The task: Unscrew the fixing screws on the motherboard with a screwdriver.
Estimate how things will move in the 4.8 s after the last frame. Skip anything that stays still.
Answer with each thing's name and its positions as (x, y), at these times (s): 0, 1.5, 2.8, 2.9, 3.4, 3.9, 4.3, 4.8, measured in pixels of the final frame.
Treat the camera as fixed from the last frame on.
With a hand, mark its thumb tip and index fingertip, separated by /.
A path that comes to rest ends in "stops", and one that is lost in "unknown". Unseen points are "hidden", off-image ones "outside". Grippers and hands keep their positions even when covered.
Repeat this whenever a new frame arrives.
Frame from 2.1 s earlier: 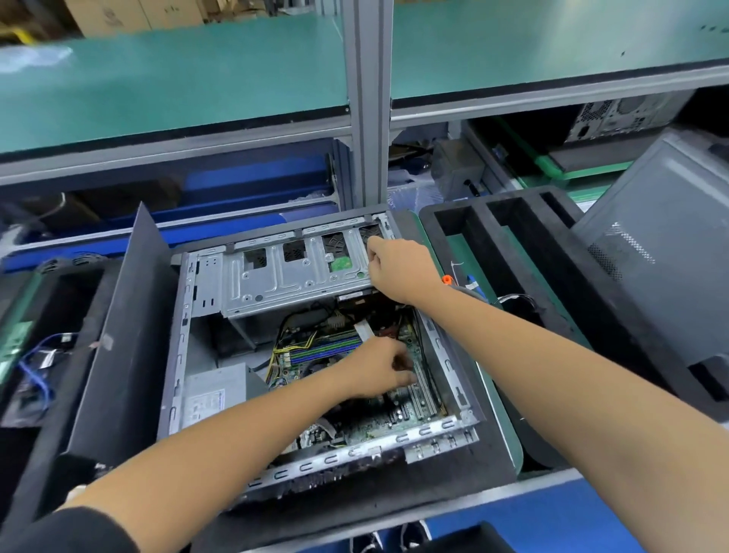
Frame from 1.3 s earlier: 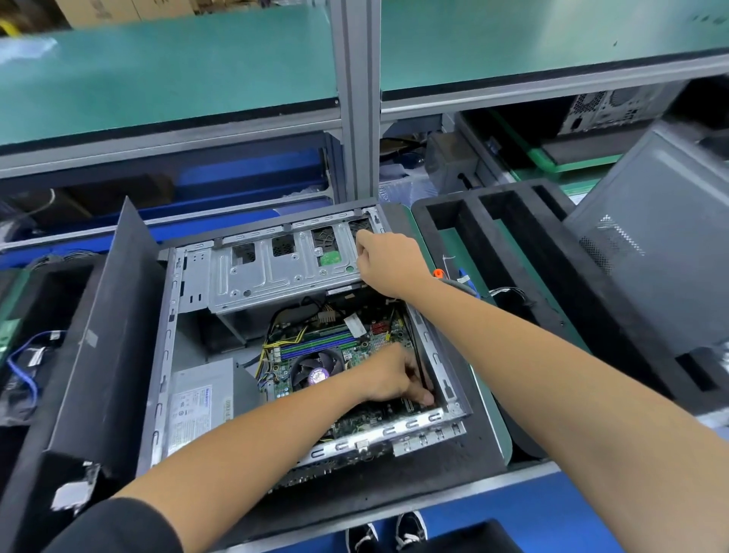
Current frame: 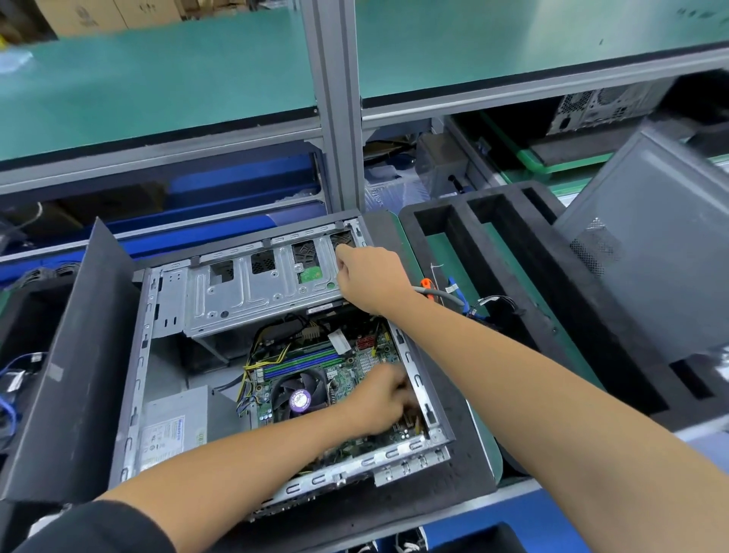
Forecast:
yellow and black power cable: (264, 361) (270, 354) hidden hidden (255, 360) (256, 358) (258, 399) (258, 418)
left hand: (408, 387)/(411, 395) (275, 371)/(277, 358) (222, 362)/(231, 369) (222, 359)/(228, 368) (225, 357)/(226, 368) (230, 368)/(250, 354) (242, 404)/(248, 404) (241, 392)/(248, 404)
right hand: (346, 264)/(349, 266) (271, 359)/(269, 348) (255, 394)/(253, 388) (254, 394)/(250, 392) (252, 398)/(250, 392) (261, 409)/(269, 393) (266, 354)/(270, 342) (252, 356)/(267, 359)

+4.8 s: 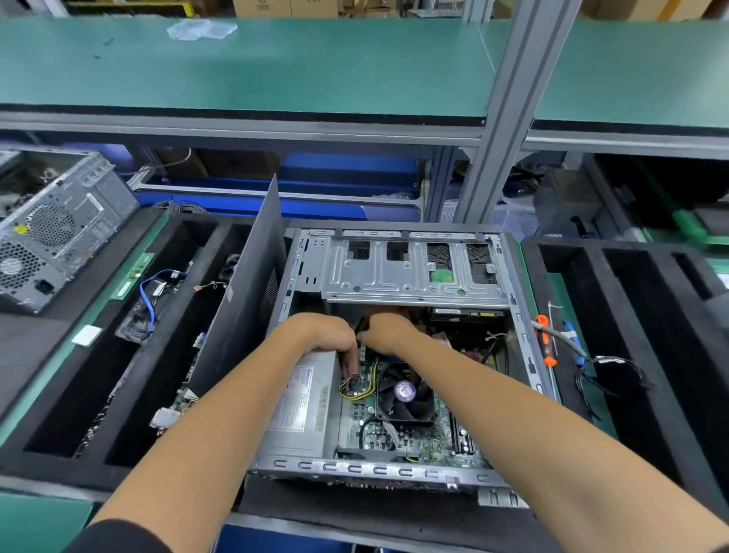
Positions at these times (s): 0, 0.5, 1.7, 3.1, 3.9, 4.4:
yellow and black power cable: (360, 392) (361, 387) (371, 371) (402, 363) stops
left hand: (351, 362)/(357, 376) (354, 368)/(347, 361) (357, 349)/(358, 336) (365, 415)/(358, 414) (358, 405)/(357, 412) (367, 375)/(371, 386)
right hand: (362, 334)/(377, 341) (366, 330)/(370, 339) (424, 350)/(426, 344) (458, 460)/(445, 450) (414, 424)/(406, 432) (390, 423)/(391, 430)

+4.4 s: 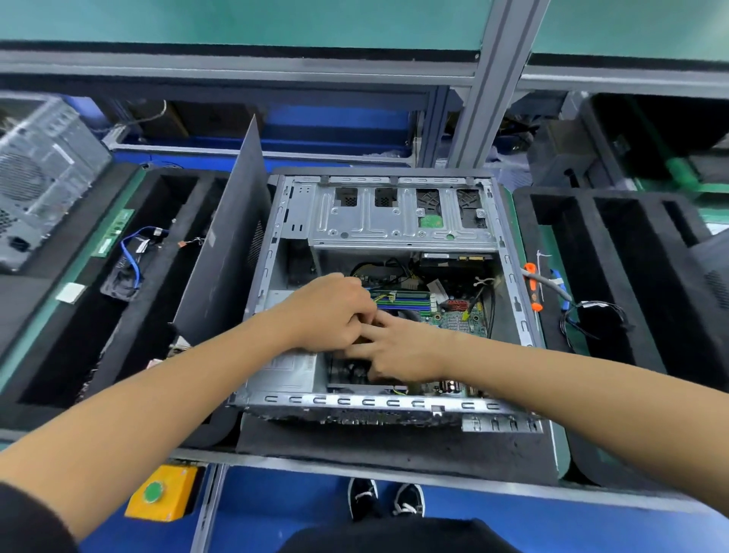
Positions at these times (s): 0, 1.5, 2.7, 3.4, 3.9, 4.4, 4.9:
thin multicolored fan cable: (394, 393) (394, 393) (394, 393) (394, 393) (397, 391) (405, 394) (425, 377)
black power cable with white label: hidden (354, 371) (361, 354) (348, 354) (371, 352) stops
left hand: (355, 317)/(359, 328) (356, 320)/(379, 323) (371, 331)/(396, 329) (364, 322)/(345, 315) (424, 379)/(434, 376) (415, 389)/(438, 388) (455, 357)/(465, 361)
right hand: (379, 364)/(380, 371) (356, 360)/(356, 370) (404, 345)/(400, 306) (406, 345)/(400, 304) (428, 283)/(432, 288) (440, 288)/(449, 294) (442, 284)/(447, 291)

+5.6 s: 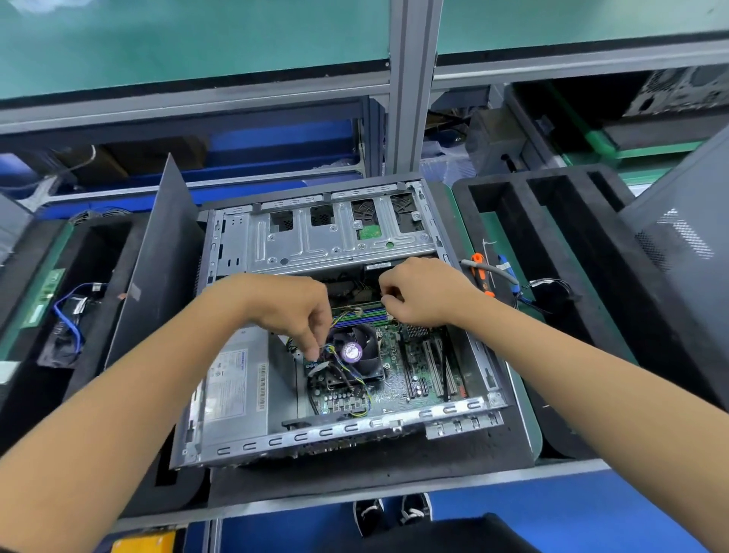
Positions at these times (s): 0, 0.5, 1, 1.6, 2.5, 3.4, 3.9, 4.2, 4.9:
yellow and black power cable: (345, 312) (345, 312) (345, 312) (345, 312) (345, 312) (324, 321) (310, 321) (301, 340) (297, 339)
thin multicolored fan cable: (357, 382) (364, 372) (375, 371) (345, 377) stops
left hand: (321, 358)/(317, 353) (341, 334)/(348, 320) (379, 324)/(391, 320) (312, 268)/(316, 254) (314, 285)/(314, 294) (315, 319)/(317, 319) (275, 315)/(283, 314) (274, 321)/(277, 319) (278, 311)/(280, 311)
right hand: (386, 292)/(395, 298) (384, 296)/(394, 300) (393, 270)/(398, 282) (397, 271)/(401, 283) (395, 275)/(398, 288) (395, 275)/(397, 290) (393, 287)/(398, 296) (393, 290)/(399, 296) (391, 280)/(397, 290)

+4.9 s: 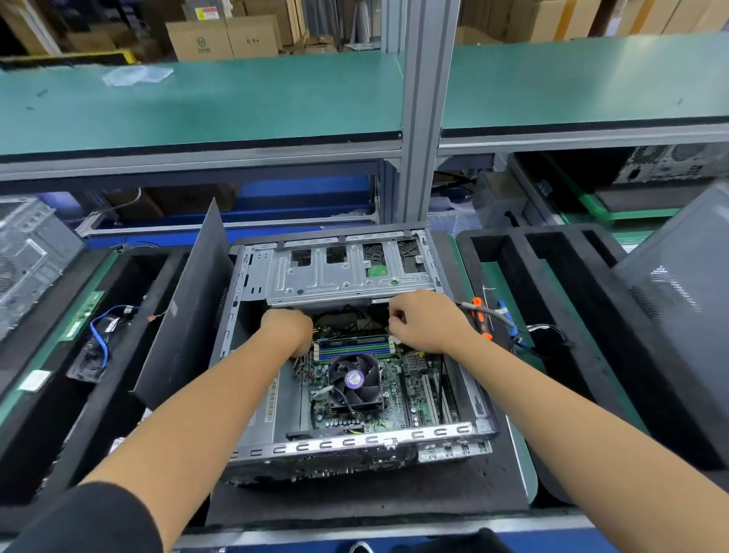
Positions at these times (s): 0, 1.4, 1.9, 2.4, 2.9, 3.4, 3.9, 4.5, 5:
left hand: (290, 337)/(292, 337) (309, 343)/(313, 342) (309, 338)/(305, 347) (312, 340)/(307, 346) (313, 338)/(309, 348) (314, 337)/(308, 347) (314, 337)/(308, 346) (314, 337)/(310, 346) (314, 340)/(312, 341)
right hand: (394, 314)/(399, 323) (403, 334)/(403, 339) (399, 333)/(401, 343) (389, 341)/(396, 342) (385, 352)/(402, 344) (388, 350)/(406, 341) (385, 354)/(406, 345) (398, 349)/(410, 345) (394, 352)/(409, 346)

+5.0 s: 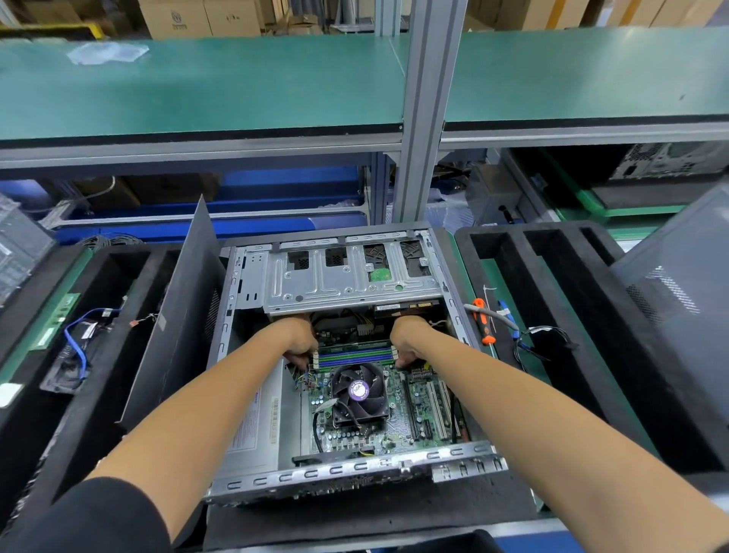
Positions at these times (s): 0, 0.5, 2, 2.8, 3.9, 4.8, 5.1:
green RAM stick: (353, 348) (350, 348) (359, 349) (446, 269) (477, 263) (481, 277) (483, 284)
left hand: (314, 347)/(311, 348) (310, 347)/(307, 351) (324, 361)/(317, 361) (438, 233)/(438, 208) (472, 272)/(472, 256) (484, 255)/(492, 254) (459, 281)/(455, 297)
right hand: (396, 357)/(412, 351) (393, 343)/(398, 351) (391, 332)/(393, 338) (440, 258)/(458, 263) (485, 265)/(488, 265) (480, 280)/(475, 275) (485, 304)/(495, 312)

